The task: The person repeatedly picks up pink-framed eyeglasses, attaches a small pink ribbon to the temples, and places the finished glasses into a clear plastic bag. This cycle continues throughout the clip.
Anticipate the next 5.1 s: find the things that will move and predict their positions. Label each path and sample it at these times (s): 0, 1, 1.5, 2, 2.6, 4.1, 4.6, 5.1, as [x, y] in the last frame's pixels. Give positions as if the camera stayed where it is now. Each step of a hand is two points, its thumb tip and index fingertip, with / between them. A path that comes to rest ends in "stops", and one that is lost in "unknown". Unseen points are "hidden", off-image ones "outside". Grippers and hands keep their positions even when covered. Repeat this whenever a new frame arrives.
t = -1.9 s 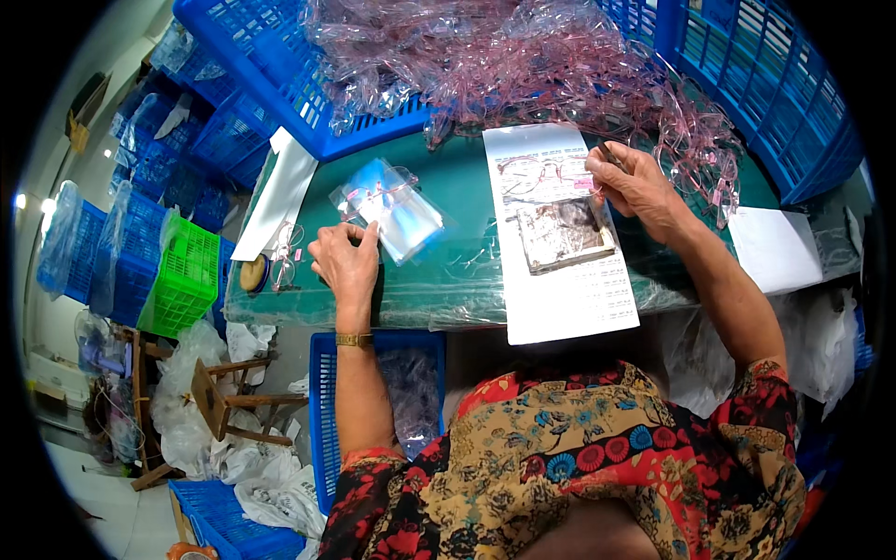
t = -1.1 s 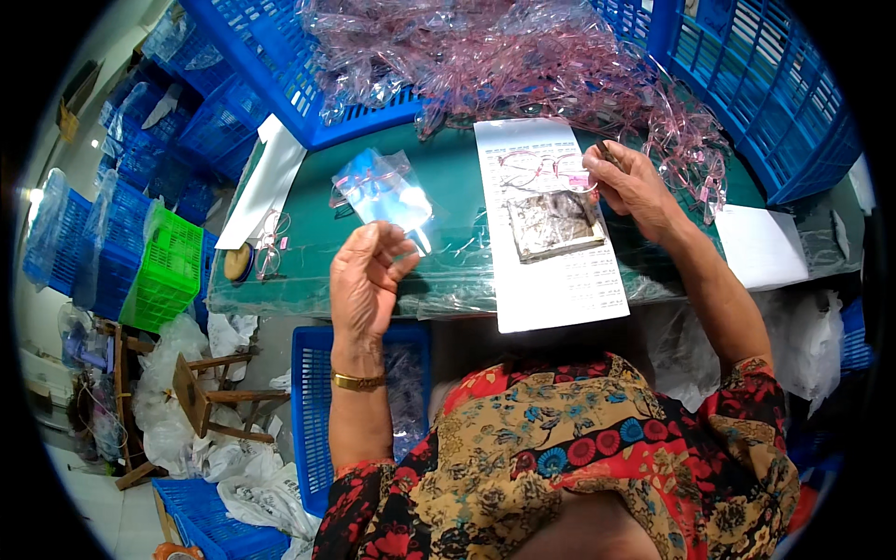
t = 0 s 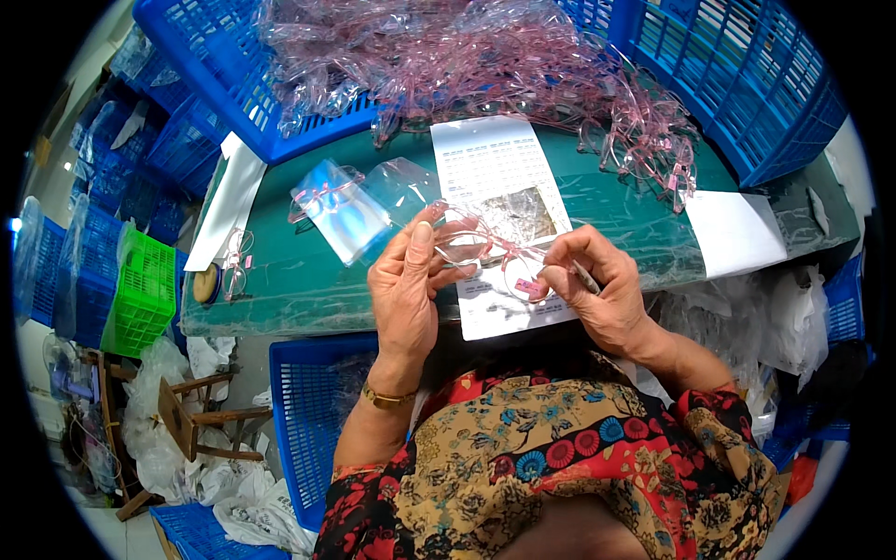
pink-framed eyeglasses: [501, 252] [500, 250] [488, 259] [488, 271] [477, 281] [293, 396] hidden hidden
clear plastic bag: [416, 199] [424, 224] [410, 227] [419, 215] [434, 229] [293, 393] hidden hidden
small metal hand tool: [585, 277] [579, 288] [575, 301] [576, 308] [564, 324] [534, 329] [546, 152] hidden
left hand: [420, 225]/[445, 212] [468, 261]/[492, 269] [445, 253]/[467, 234] [466, 249]/[495, 243] [427, 218]/[460, 212] [284, 345]/[280, 330] [365, 123]/[348, 130] [361, 124]/[357, 129]
right hand: [548, 271]/[552, 256] [538, 280]/[541, 222] [531, 298]/[534, 228] [534, 311]/[535, 237] [524, 327]/[523, 261] [524, 336]/[496, 307] [528, 148]/[531, 163] [533, 132]/[550, 140]

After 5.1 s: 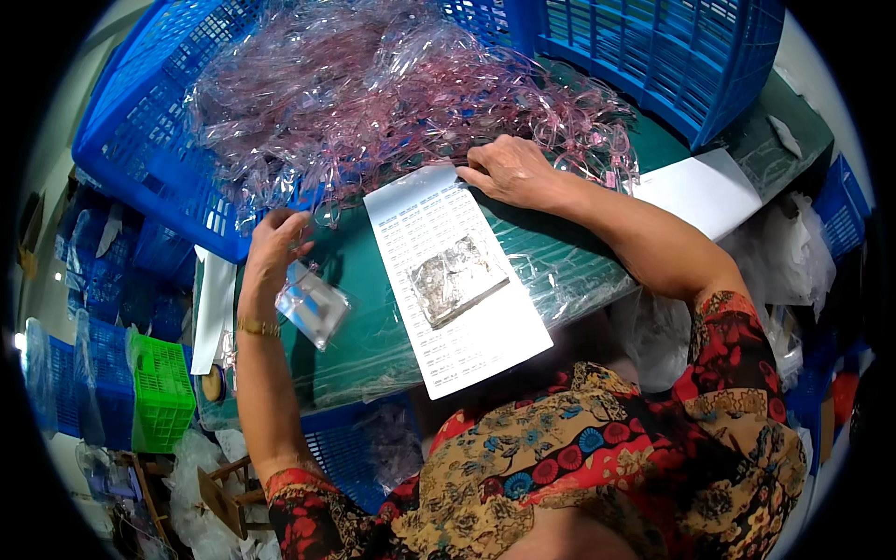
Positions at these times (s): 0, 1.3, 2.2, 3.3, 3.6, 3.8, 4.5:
pink-framed eyeglasses: [290, 213] [423, 303] [411, 316] [414, 311] stops
small metal hand tool: hidden hidden hidden [448, 308] [446, 307] [447, 305] [466, 247]
left hand: [301, 214]/[301, 217] [414, 338]/[411, 315] [421, 342]/[418, 303] [422, 346]/[422, 301] [423, 347]/[423, 301] [422, 346]/[422, 300] [394, 328]/[410, 303]
right hand: [459, 173]/[480, 172] [464, 171]/[486, 165] [407, 312]/[438, 301] [423, 328]/[448, 300] [422, 327]/[447, 299] [423, 326]/[446, 298] [438, 267]/[460, 242]

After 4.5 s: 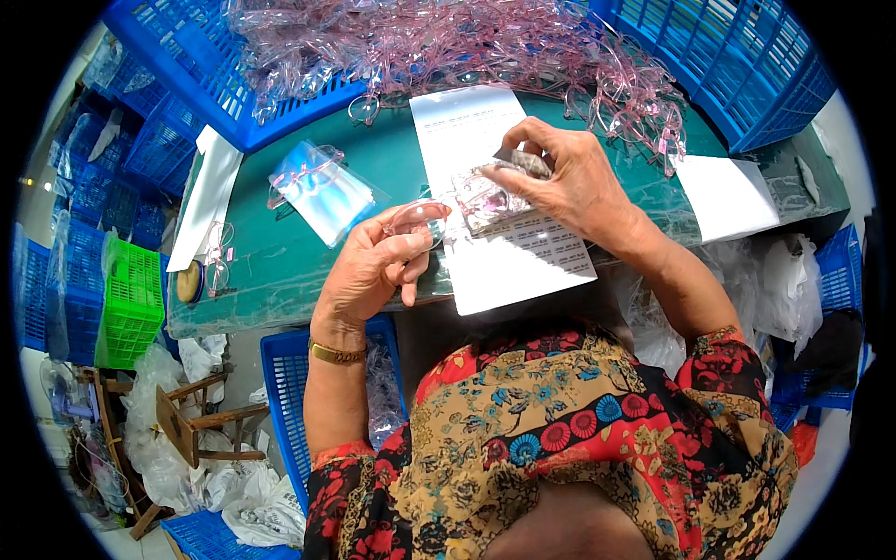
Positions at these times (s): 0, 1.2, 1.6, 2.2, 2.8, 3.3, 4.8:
pink-framed eyeglasses: [452, 213] [467, 183] [471, 186] [475, 188] [466, 223] stops
clear plastic bag: hidden [325, 201] [317, 204] [294, 233] [385, 216] [404, 192] [421, 182]
small metal hand tool: [524, 164] [525, 160] [539, 157] [541, 154] [555, 251] [556, 244] [552, 258]
left hand: [425, 233]/[443, 212] [316, 197]/[299, 236] [298, 209]/[306, 225] [265, 224]/[286, 237] [352, 216]/[381, 208] [394, 214]/[431, 210] [416, 190]/[433, 165]
right hand: [492, 175]/[515, 159] [506, 169]/[504, 180] [515, 170]/[513, 183] [524, 166]/[520, 179] [531, 266]/[526, 236] [513, 248]/[510, 192] [507, 263]/[514, 195]

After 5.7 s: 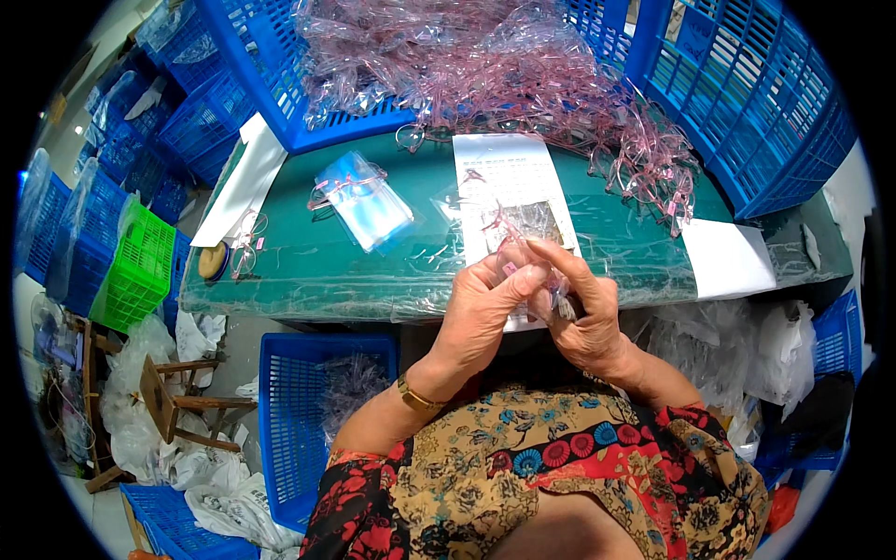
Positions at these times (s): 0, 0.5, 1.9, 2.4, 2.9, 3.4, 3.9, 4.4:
pink-framed eyeglasses: [517, 260] [459, 277] hidden hidden hidden hidden hidden hidden
clear plastic bag: [493, 238] [459, 277] hidden hidden hidden hidden hidden hidden
pink-framed eyeglasses: hidden hidden [394, 125] [422, 157] [476, 242] [472, 245] stops
small metal hand tool: [563, 305] [553, 322] hidden hidden hidden hidden [495, 246] [501, 244]
left hand: [531, 271]/[543, 253] [396, 217]/[412, 214] [390, 129]/[383, 139] [388, 181]/[400, 162] [438, 214]/[468, 238] [446, 217]/[476, 239] stops
right hand: [530, 293]/[536, 240] [520, 314]/[498, 306] [529, 158]/[546, 158] [527, 154]/[542, 153] [527, 156]/[547, 157] [486, 212]/[514, 230] [465, 253]/[488, 244] [471, 251]/[497, 238]

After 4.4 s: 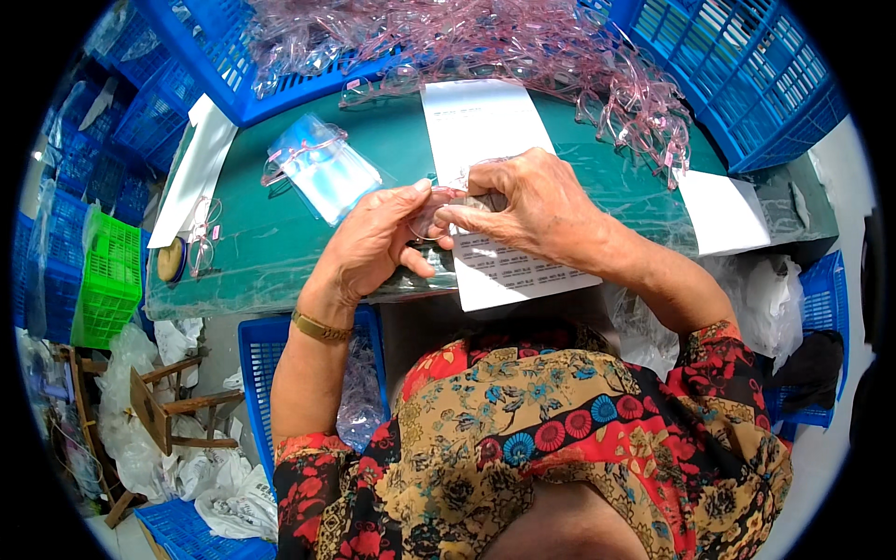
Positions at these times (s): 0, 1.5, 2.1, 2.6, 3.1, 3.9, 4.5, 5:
pink-framed eyeglasses: [448, 207] [453, 197] [473, 128] [479, 121] [480, 127] [489, 239] [482, 242] [479, 231]
clear plastic bag: hidden hidden [317, 176] [310, 176] [317, 200] [370, 189] [400, 159] [408, 156]
small metal hand tool: [486, 203] [532, 151] [545, 129] [550, 121] [546, 122] [583, 277] [581, 278] [567, 276]
left hand: [421, 178]/[457, 197] [427, 214]/[447, 197] [288, 184]/[290, 212] [292, 178]/[295, 199] [283, 203]/[311, 213] [364, 196]/[400, 207] [400, 208]/[431, 217] [398, 191]/[443, 180]
right hand: [453, 214]/[481, 196] [495, 164]/[511, 144] [513, 128]/[508, 136] [523, 117]/[519, 128] [526, 127]/[522, 138] [542, 283]/[550, 261] [542, 279]/[549, 261] [528, 273]/[536, 254]

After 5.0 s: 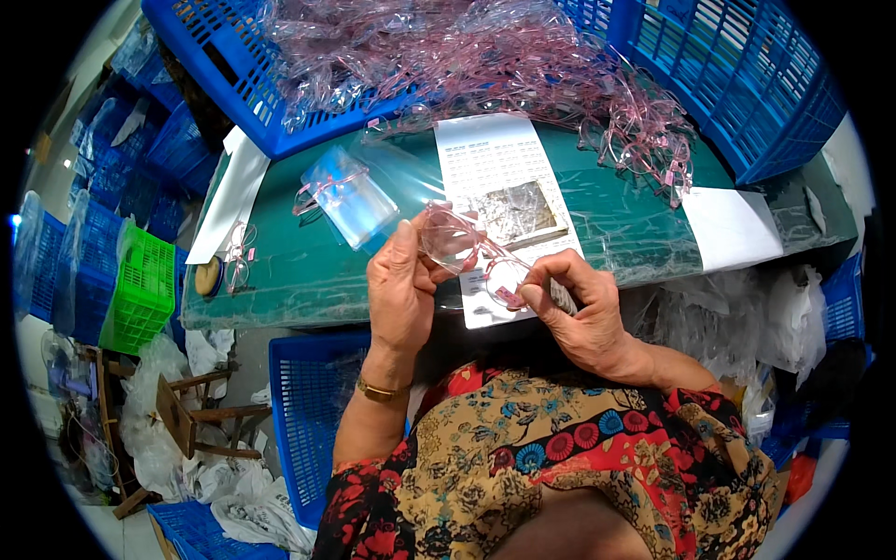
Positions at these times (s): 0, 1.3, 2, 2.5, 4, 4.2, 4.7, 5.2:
pink-framed eyeglasses: [480, 256] [486, 261] [437, 295] [334, 376] hidden hidden hidden hidden
clear plastic bag: [417, 192] [455, 243] [440, 298] [334, 376] hidden hidden hidden hidden
pink-framed eyeglasses: hidden hidden hidden hidden [399, 206] [403, 205] [405, 202] [424, 216]
small metal hand tool: [561, 295] [560, 287] [535, 309] [522, 321] hidden hidden hidden [481, 222]
left hand: [408, 222]/[450, 211] [507, 253]/[529, 248] [358, 230]/[381, 220] [264, 309]/[275, 305] [379, 202]/[405, 206] [399, 205]/[413, 200] [361, 209]/[422, 190] [387, 226]/[443, 200]
right hand: [525, 294]/[533, 276] [523, 298]/[534, 230] [497, 312]/[478, 282] [503, 338]/[487, 305] [481, 145]/[505, 139] [482, 143]/[504, 141] [463, 175]/[489, 214] [446, 222]/[457, 234]

